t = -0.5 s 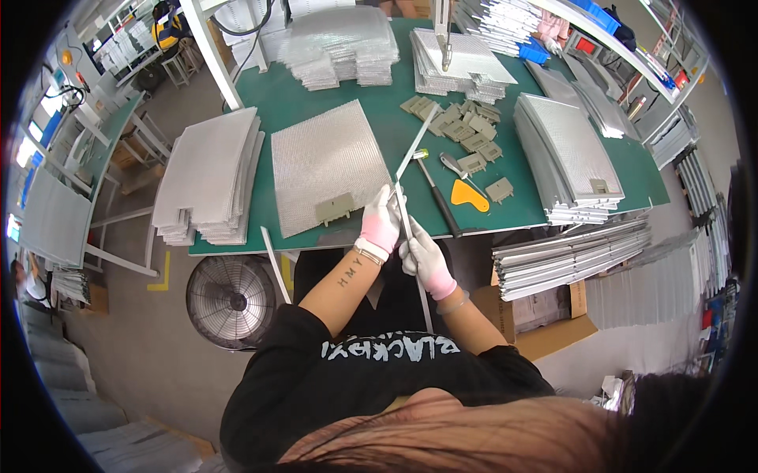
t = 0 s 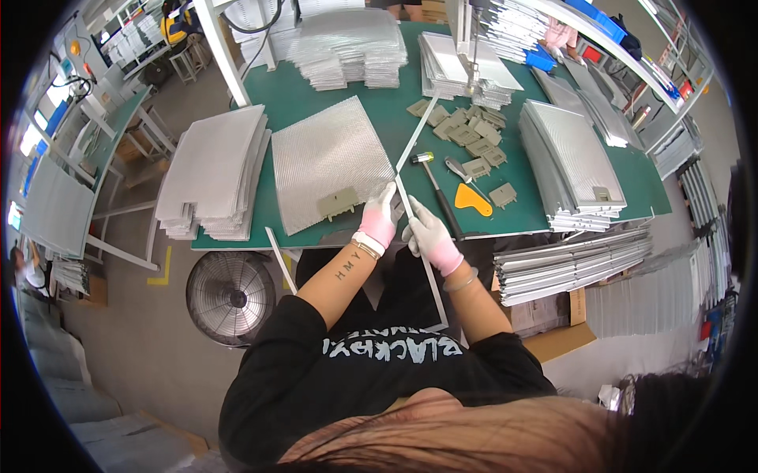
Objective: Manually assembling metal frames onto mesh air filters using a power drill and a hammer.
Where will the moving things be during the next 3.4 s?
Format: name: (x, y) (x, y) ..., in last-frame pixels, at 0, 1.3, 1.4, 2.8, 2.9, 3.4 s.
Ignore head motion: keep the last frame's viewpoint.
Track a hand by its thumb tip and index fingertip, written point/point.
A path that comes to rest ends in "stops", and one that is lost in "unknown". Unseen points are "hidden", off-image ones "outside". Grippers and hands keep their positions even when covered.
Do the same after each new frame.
bent aluminum frame strip: (413, 227) (422, 229) (434, 230) (422, 176) stops
silver mesh filter panel with gray latch: (332, 163) (331, 166) (343, 157) outside (341, 16) (340, 52)
left hand: (387, 183)/(396, 182) (277, 212)/(294, 206) (299, 210)/(304, 203) (269, 132)/(265, 122) (278, 143)/(275, 133) (258, 135)/(257, 115)
right hand: (412, 220)/(409, 198) (395, 184)/(400, 188) (416, 182)/(423, 188) (431, 112)/(446, 127) (425, 120)/(433, 129) (434, 113)/(441, 127)

